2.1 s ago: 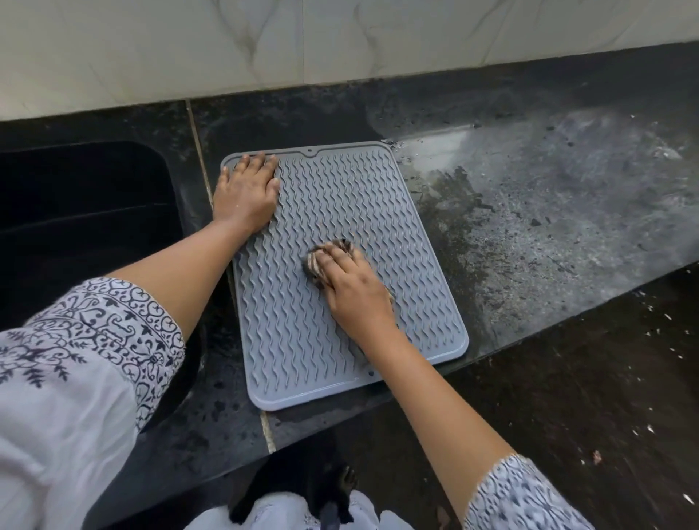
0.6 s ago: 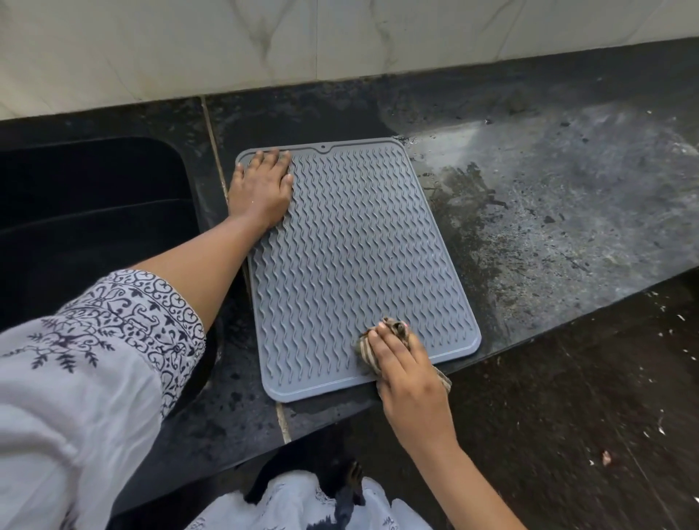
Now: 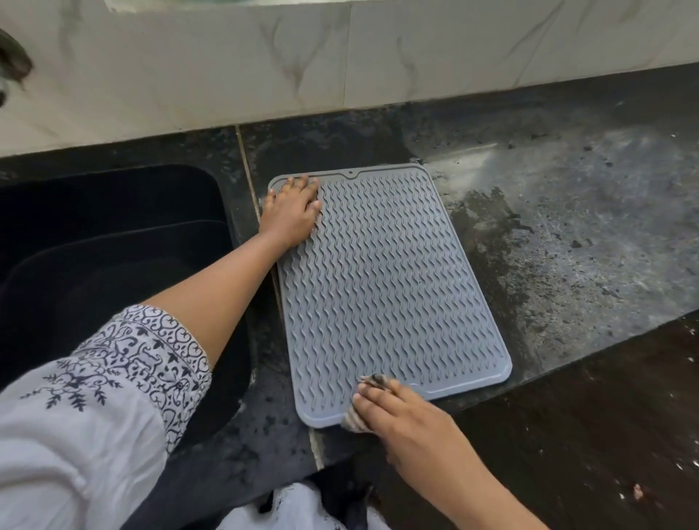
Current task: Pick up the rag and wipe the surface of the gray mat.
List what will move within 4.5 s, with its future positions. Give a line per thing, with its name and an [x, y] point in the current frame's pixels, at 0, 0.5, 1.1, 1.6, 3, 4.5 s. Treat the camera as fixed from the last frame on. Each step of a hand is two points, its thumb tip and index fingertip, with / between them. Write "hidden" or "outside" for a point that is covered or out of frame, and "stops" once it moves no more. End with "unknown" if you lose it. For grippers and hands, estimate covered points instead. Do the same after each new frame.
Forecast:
brown checkered rag: [371, 404] [301, 170] [285, 193] [299, 256] [300, 248] [304, 288]
left hand: [315, 197]/[313, 177] [272, 188]/[274, 168] [268, 188]/[273, 166] [267, 186]/[273, 166] [272, 190]/[271, 167] [273, 190]/[273, 169]
right hand: [379, 435]/[351, 411] [295, 176]/[300, 170] [285, 198]/[285, 187] [299, 265]/[291, 251] [304, 261]/[292, 234] [304, 306]/[286, 273]

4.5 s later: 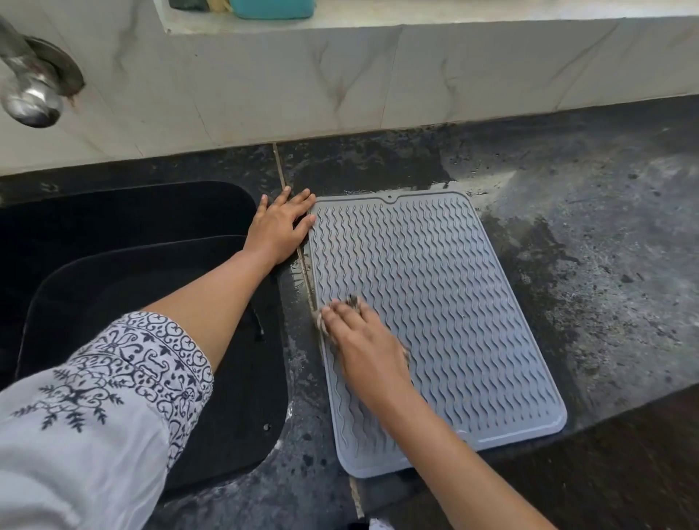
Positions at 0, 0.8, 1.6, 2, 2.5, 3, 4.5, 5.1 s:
brown checkered rag: [346, 319] [365, 335] [368, 401] [355, 312] [358, 330] [379, 461] [388, 359] [399, 482]
left hand: [313, 213]/[313, 191] [320, 239]/[318, 211] [319, 239]/[318, 213] [319, 239]/[318, 213] [325, 262]/[324, 231] [324, 270]/[321, 240] stops
right hand: [346, 338]/[327, 302] [366, 366]/[344, 328] [383, 433]/[344, 404] [356, 317]/[338, 287] [353, 326]/[338, 301] [397, 479]/[358, 458] [390, 356]/[378, 333] [399, 474]/[387, 459]

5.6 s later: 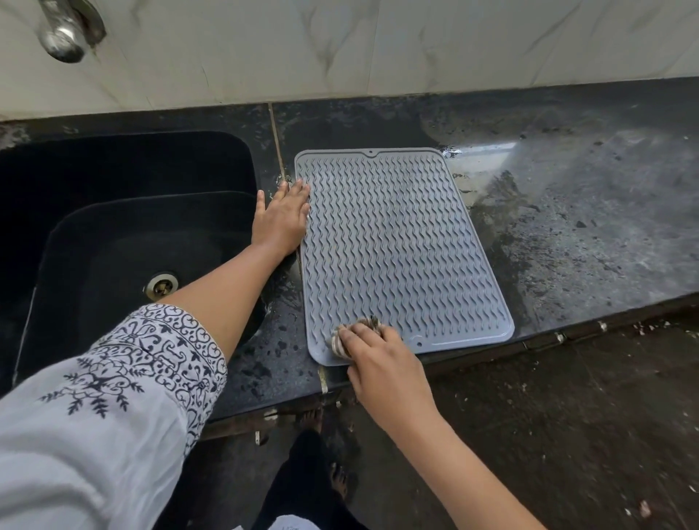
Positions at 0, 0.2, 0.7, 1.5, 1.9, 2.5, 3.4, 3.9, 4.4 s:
brown checkered rag: [356, 339] [349, 337] [384, 351] [467, 330] [392, 161] [416, 143] [485, 152] [503, 181] [494, 185]
left hand: [304, 201]/[304, 181] [305, 202]/[306, 182] [305, 202]/[305, 182] [307, 202]/[307, 183] [307, 190]/[310, 178] [311, 181]/[302, 156] stops
right hand: [348, 358]/[341, 327] [354, 325]/[344, 317] [387, 377]/[371, 366] [482, 372]/[470, 331] [406, 160]/[396, 144] [422, 141]/[414, 139] [506, 131]/[496, 118] [505, 169]/[494, 169] [498, 200]/[504, 176]

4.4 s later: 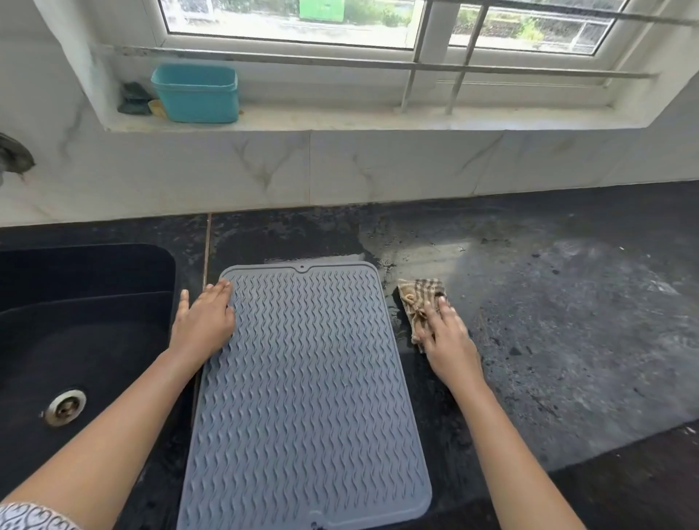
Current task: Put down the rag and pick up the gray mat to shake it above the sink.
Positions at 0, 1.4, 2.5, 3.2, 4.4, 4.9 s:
gray ribbed drying mat: [304, 382] [52, 328] outside outside [290, 357] [308, 312]
brown checkered rag: [423, 307] [431, 322] stops
left hand: [225, 304]/[223, 278] outside outside outside outside [229, 263]/[217, 256]
right hand: [422, 328]/[430, 301] [206, 92]/[206, 101] outside outside [460, 26]/[453, 17] [363, 242]/[362, 231]

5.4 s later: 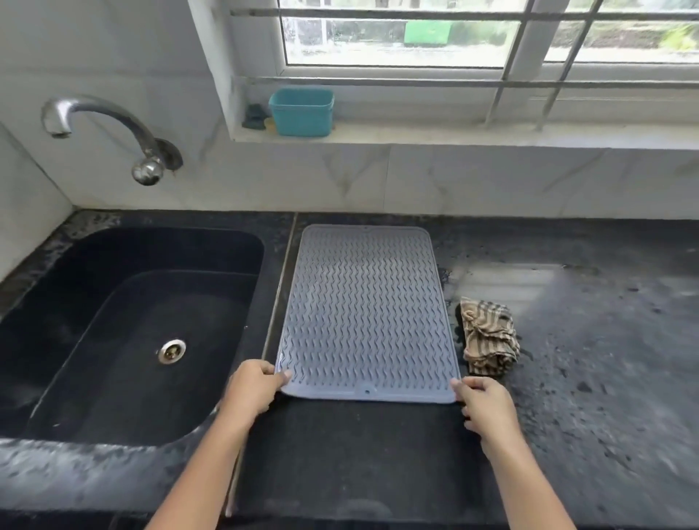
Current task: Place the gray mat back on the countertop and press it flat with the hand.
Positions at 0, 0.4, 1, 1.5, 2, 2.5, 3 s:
gray ribbed drying mat: [367, 304] [366, 311] [368, 364] stops
left hand: [288, 372]/[276, 387] [278, 379]/[277, 386] [268, 466]/[267, 474] [267, 465]/[263, 482] [351, 313]/[332, 272] [349, 309]/[330, 272] [341, 442]/[324, 386]
right hand: [451, 383]/[457, 389] [455, 385]/[463, 389] [471, 473]/[483, 487] [466, 481]/[481, 495] [388, 301]/[405, 274] [385, 298]/[405, 272] [396, 444]/[418, 401]

